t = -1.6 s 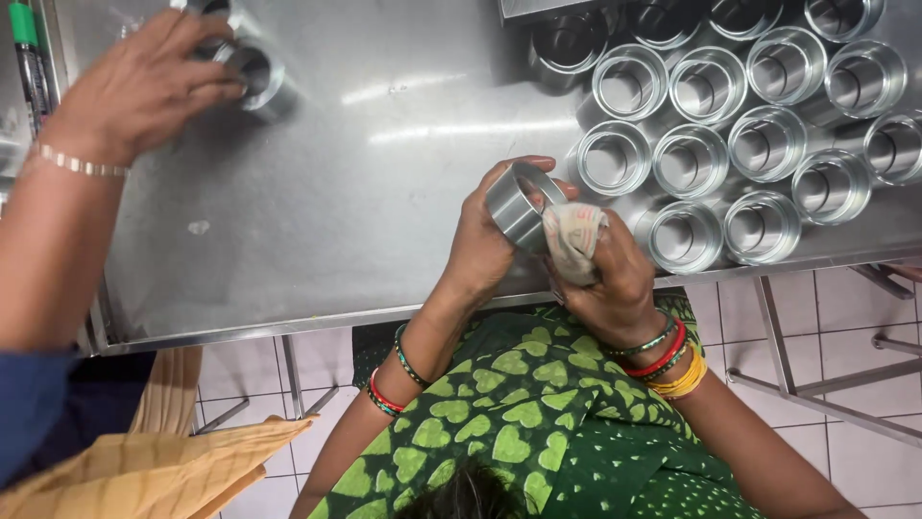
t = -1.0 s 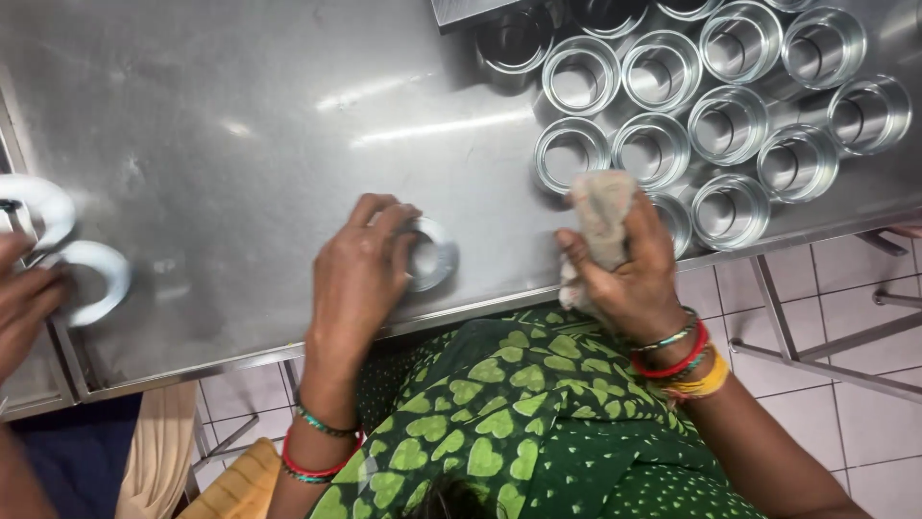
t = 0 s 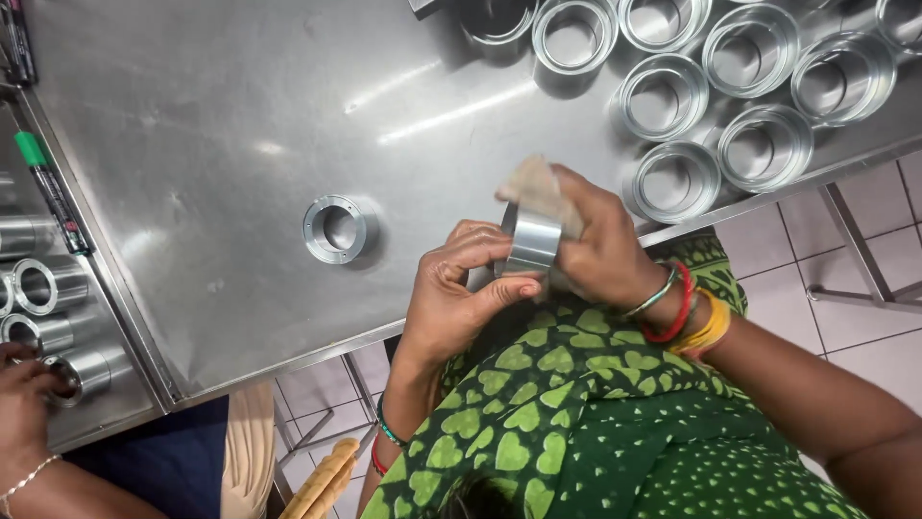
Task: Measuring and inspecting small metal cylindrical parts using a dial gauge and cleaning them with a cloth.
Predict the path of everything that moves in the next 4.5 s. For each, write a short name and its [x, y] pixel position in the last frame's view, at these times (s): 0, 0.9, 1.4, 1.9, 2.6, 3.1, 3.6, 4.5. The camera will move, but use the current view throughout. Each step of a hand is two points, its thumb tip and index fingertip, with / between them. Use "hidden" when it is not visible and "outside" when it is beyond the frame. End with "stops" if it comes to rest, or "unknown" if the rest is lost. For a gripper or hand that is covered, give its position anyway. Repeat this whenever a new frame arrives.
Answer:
beige cleaning cloth: [539, 190] [585, 185] [568, 196] [596, 204] [516, 225] [529, 207] [589, 184] [668, 163]
steel cylindrical ring: [530, 241] [525, 208] [494, 186] [447, 214] [383, 252] stops
steel cylindrical ring: [497, 14] [497, 14] [497, 14] [497, 14] [510, 245] [523, 245] [532, 206] [484, 164]
left hand: [537, 293]/[533, 259] [521, 257]/[501, 218] [499, 210]/[469, 134] [413, 203]/[426, 173] [532, 270]/[525, 244] [540, 293]/[537, 269] [504, 248]/[498, 201] [445, 158]/[451, 128]
right hand: [534, 236]/[509, 191] [563, 219]/[551, 162] [531, 237]/[534, 162] [560, 222]/[560, 177] [504, 241]/[501, 206] [551, 247]/[508, 197] [560, 231]/[554, 156] [619, 171]/[640, 116]

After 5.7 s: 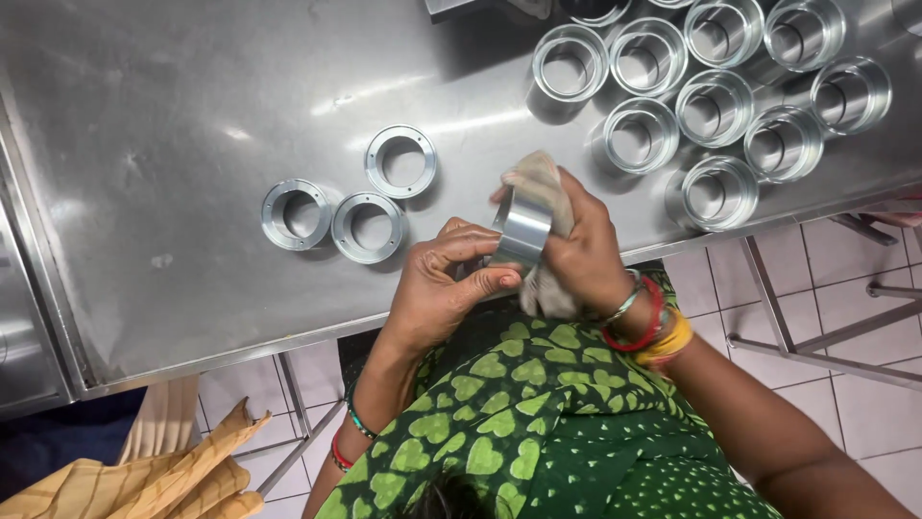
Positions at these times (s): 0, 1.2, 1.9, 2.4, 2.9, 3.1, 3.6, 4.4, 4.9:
beige cleaning cloth: [543, 202] [585, 194] [644, 208] [567, 214] [582, 216] [584, 274] [595, 221] [720, 191] [573, 204]
steel cylindrical ring: [521, 228] [487, 185] [434, 252] stops
steel cylindrical ring: [571, 63] [571, 63] [571, 63] [550, 240] [555, 243] [556, 228] [526, 186] [428, 183] [428, 183]
steel cylindrical ring: [640, 136] [640, 136] [640, 136] [640, 136] [640, 136] [640, 136] [640, 136] [640, 136] [520, 184]
left hand: [516, 280]/[516, 248] [512, 215]/[492, 124] [514, 154]/[530, 127] [561, 260]/[551, 238] [561, 290]/[542, 269] [559, 295]/[549, 251] [515, 196]/[501, 104] [606, 214]/[640, 172] [531, 234]/[525, 211]
right hand: [522, 232]/[513, 183] [540, 224]/[557, 158] [613, 203]/[625, 163] [564, 232]/[560, 188] [559, 243]/[556, 192] [563, 238]/[543, 198] [546, 240]/[565, 171] [683, 181]/[710, 138] [561, 222]/[568, 182]

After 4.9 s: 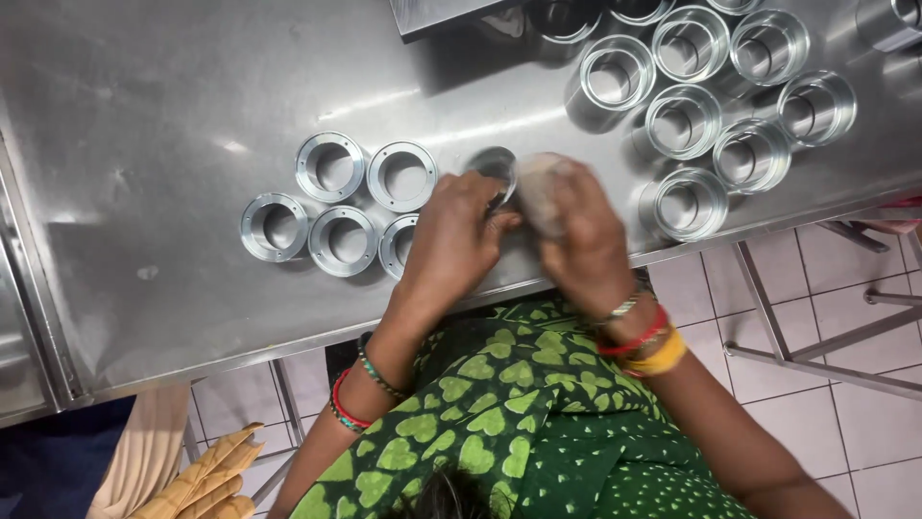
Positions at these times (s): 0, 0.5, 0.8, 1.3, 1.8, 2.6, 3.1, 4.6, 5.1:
beige cleaning cloth: [542, 193] [518, 217] [559, 266] [578, 202] [663, 191] [592, 256] [583, 279] [553, 239] [446, 257]
steel cylindrical ring: [274, 226] [274, 226] [274, 226] [274, 226] [274, 226] [274, 226] [274, 226] [274, 226] [104, 268]
steel cylindrical ring: [343, 241] [343, 241] [343, 241] [343, 241] [343, 241] [343, 241] [343, 241] [259, 311] [41, 381]
steel cylindrical ring: [330, 167] [330, 167] [330, 167] [330, 167] [330, 167] [330, 167] [330, 167] [211, 240] [43, 247]
steel cylindrical ring: [409, 247] [409, 247] [409, 247] [409, 247] [409, 247] [409, 247] [409, 247] hidden [171, 366]
steel cylindrical ring: [402, 176] [402, 176] [402, 176] [402, 176] [402, 176] [402, 176] [402, 176] [324, 240] [131, 295]
steel cylindrical ring: [491, 177] [503, 242] [532, 218] [516, 184] [482, 228] [482, 228] [482, 228] [428, 271] [226, 300]
steel cylindrical ring: [617, 72] [617, 72] [617, 72] [617, 72] [617, 72] [565, 191] [568, 211] [400, 206] [187, 241]
left hand: [504, 224]/[497, 203] [530, 267]/[529, 248] [528, 276]/[523, 238] [497, 187]/[491, 123] [513, 189]/[539, 172] [556, 245]/[558, 210] [570, 265]/[560, 235] [412, 267]/[386, 211] [224, 291]/[199, 245]
right hand: [532, 212]/[535, 172] [537, 234]/[512, 181] [539, 227]/[517, 195] [539, 223]/[551, 162] [634, 187]/[648, 142] [570, 202]/[559, 149] [560, 216]/[548, 182] [527, 235]/[533, 200] [425, 264]/[419, 233]

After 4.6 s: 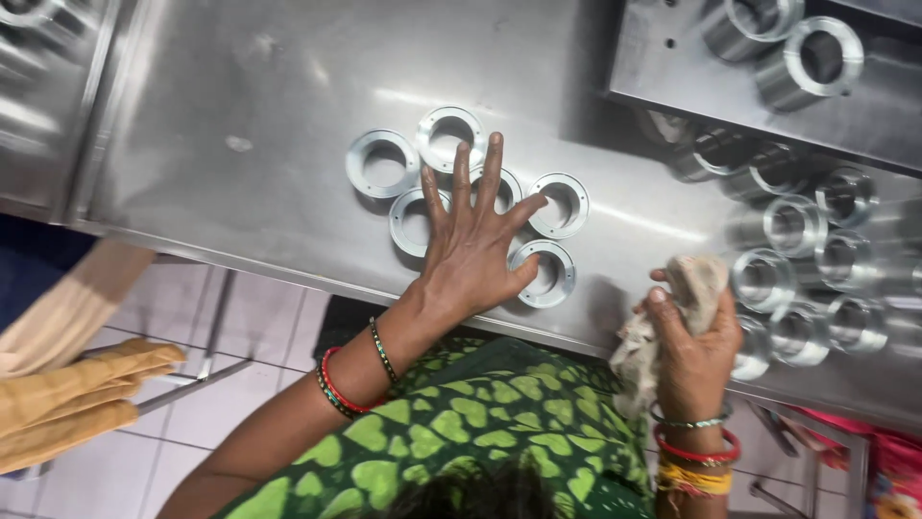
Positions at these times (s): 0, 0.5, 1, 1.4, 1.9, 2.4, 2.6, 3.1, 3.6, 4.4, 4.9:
beige cleaning cloth: [677, 310] [573, 271] [555, 274] [613, 244] [840, 270] [807, 266] [793, 260] [701, 220] [692, 201] [580, 228] [589, 322]
steel cylindrical ring: [382, 163] [262, 99] [165, 46] hidden hidden hidden hidden hidden hidden [307, 1] [307, 1]
steel cylindrical ring: [421, 222] [199, 164] [116, 118] hidden hidden hidden hidden hidden hidden [189, 106] [189, 106]
steel cylindrical ring: [451, 140] [324, 65] [226, 10] hidden hidden hidden hidden hidden hidden outside outside
steel cylindrical ring: hidden [287, 221] [211, 175] hidden hidden hidden hidden hidden hidden hidden [237, 149]
steel cylindrical ring: [493, 195] [307, 141] [211, 92] hidden hidden hidden hidden hidden hidden [327, 54] [327, 54]
steel cylindrical ring: [542, 272] [362, 193] [278, 132] hidden hidden hidden hidden hidden hidden [289, 106] [289, 106]
steel cylindrical ring: [556, 205] [371, 123] [273, 62] hidden hidden hidden hidden hidden hidden [290, 29] [290, 29]
steel cylindrical ring: [762, 280] [762, 280] [762, 280] [762, 280] [762, 280] [762, 280] [762, 280] [562, 292] [547, 272] [562, 256] [585, 261]
steel cylindrical ring: [745, 347] [745, 347] [745, 347] [745, 347] [745, 347] [745, 347] [745, 347] [630, 287] [645, 236] stops
steel cylindrical ring: [716, 148] [716, 148] [716, 148] [716, 148] [716, 148] [716, 148] [640, 127] [539, 157] [534, 129] stops
steel cylindrical ring: [794, 226] [794, 226] [794, 226] [794, 226] [794, 226] [758, 192] [734, 190] [629, 208] [623, 162] stops
steel cylindrical ring: [778, 166] [778, 166] [778, 166] [778, 166] [751, 154] [721, 141] [708, 136] [612, 149] [604, 100] stops
steel cylindrical ring: [846, 196] [846, 196] [846, 196] [846, 196] [846, 196] [815, 142] [789, 152] [670, 184] [669, 135] stops
steel cylindrical ring: [846, 261] [846, 261] [846, 261] [846, 261] [846, 261] [846, 261] [821, 223] [735, 191] [735, 126] stops
steel cylindrical ring: [800, 333] [800, 333] [800, 333] [800, 333] [800, 333] [763, 299] [747, 286] [707, 252] [663, 214] [711, 194] [711, 194]
steel cylindrical ring: [857, 326] [857, 326] [857, 326] [857, 326] [857, 326] [871, 279] [860, 279] [772, 242] [816, 170] stops
left hand: [533, 262]/[540, 202] [355, 183]/[357, 130] [267, 122]/[263, 68] [260, 95]/[264, 30] [770, 213]/[800, 169] [800, 226]/[788, 155] [775, 231]/[761, 164] [649, 247]/[656, 187] [594, 221]/[609, 196] [539, 307]/[550, 274] [566, 318]/[566, 291]
right hand: [656, 293]/[677, 268] [551, 266]/[559, 237] [533, 280]/[537, 251] [583, 246]/[610, 204] [806, 291]/[863, 256] [783, 284]/[836, 248] [769, 273]/[816, 246] [671, 228]/[718, 207] [683, 213]/[696, 180] [562, 264]/[563, 207] [565, 268]/[553, 232]

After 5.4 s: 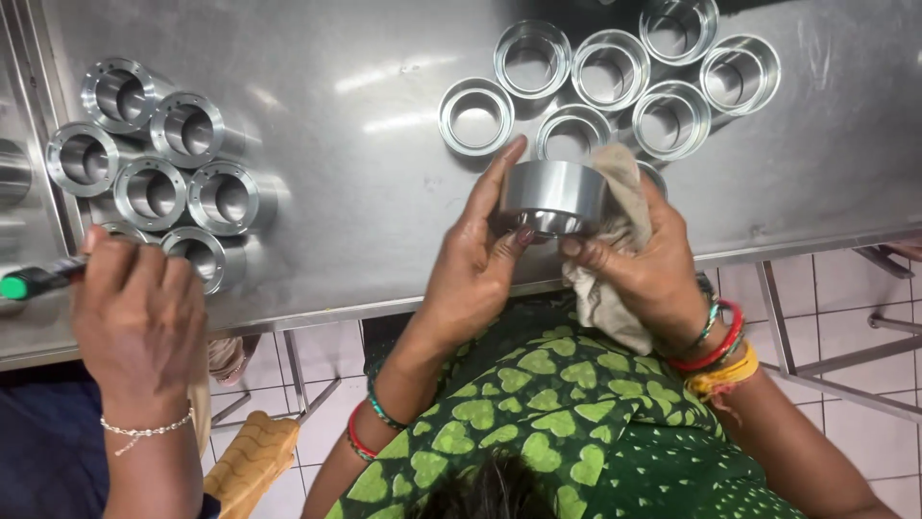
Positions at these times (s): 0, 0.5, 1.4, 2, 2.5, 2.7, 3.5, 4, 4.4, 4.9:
beige cleaning cloth: [617, 238] [662, 202] [706, 191] [583, 222] [655, 204] [647, 223] [667, 212] [595, 196] [589, 205] [636, 198]
steel cylindrical ring: [553, 198] [477, 215] [346, 208] stops
steel cylindrical ring: [644, 185] [644, 185] [568, 193] [593, 239] [607, 206] [586, 193] [397, 143] stops
steel cylindrical ring: [475, 117] [475, 117] [475, 117] [475, 117] [475, 117] [475, 117] [475, 117] [566, 243] [573, 229] [577, 206]
left hand: [536, 234]/[533, 149] [448, 209]/[459, 172] [560, 250]/[558, 212] [599, 281]/[592, 262] [577, 269]/[569, 222] [558, 228]/[557, 136] [484, 168]/[508, 115] [572, 283]/[553, 265] [600, 259]/[598, 240] [563, 262]/[553, 214]
right hand: [572, 245]/[577, 174] [623, 198]/[640, 137] [673, 211]/[696, 153] [568, 253]/[581, 198] [619, 231]/[631, 160] [604, 247]/[619, 165] [637, 211]/[642, 163] [564, 227]/[573, 183] [586, 230]/[598, 174] [597, 229]/[610, 169]

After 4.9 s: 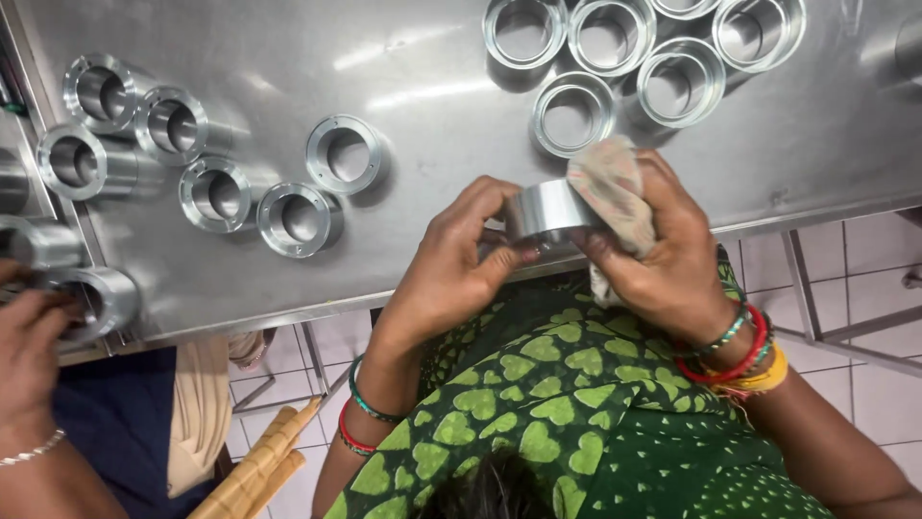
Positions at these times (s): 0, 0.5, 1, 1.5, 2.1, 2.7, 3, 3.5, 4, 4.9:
beige cleaning cloth: [614, 199] [648, 199] [669, 195] [565, 219] [606, 214] [639, 219] [636, 219] [654, 216] [641, 198] [620, 264]
steel cylindrical ring: [550, 212] [481, 222] [375, 248] stops
steel cylindrical ring: [573, 114] [573, 114] [573, 114] [584, 231] [610, 239] [571, 201] [521, 194] [462, 193] [410, 192] [410, 192]
steel cylindrical ring: [524, 29] [524, 29] [524, 29] [524, 29] [524, 29] [524, 29] [524, 29] [524, 29] [552, 193] [607, 237]
left hand: [545, 267]/[534, 217] [448, 218]/[451, 171] [440, 206]/[453, 162] [576, 252]/[573, 230] [600, 302]/[593, 267] [556, 246]/[541, 131] [486, 187]/[479, 146] [429, 175]/[467, 100] [542, 229]/[525, 197] [600, 294]/[582, 257]
right hand: [576, 232]/[584, 171] [611, 212]/[621, 156] [630, 197]/[649, 140] [589, 244]/[572, 207] [591, 235]/[573, 190] [600, 245]/[615, 169] [600, 232]/[606, 173] [622, 214]/[626, 165] [623, 219]/[642, 166] [608, 239]/[582, 190]

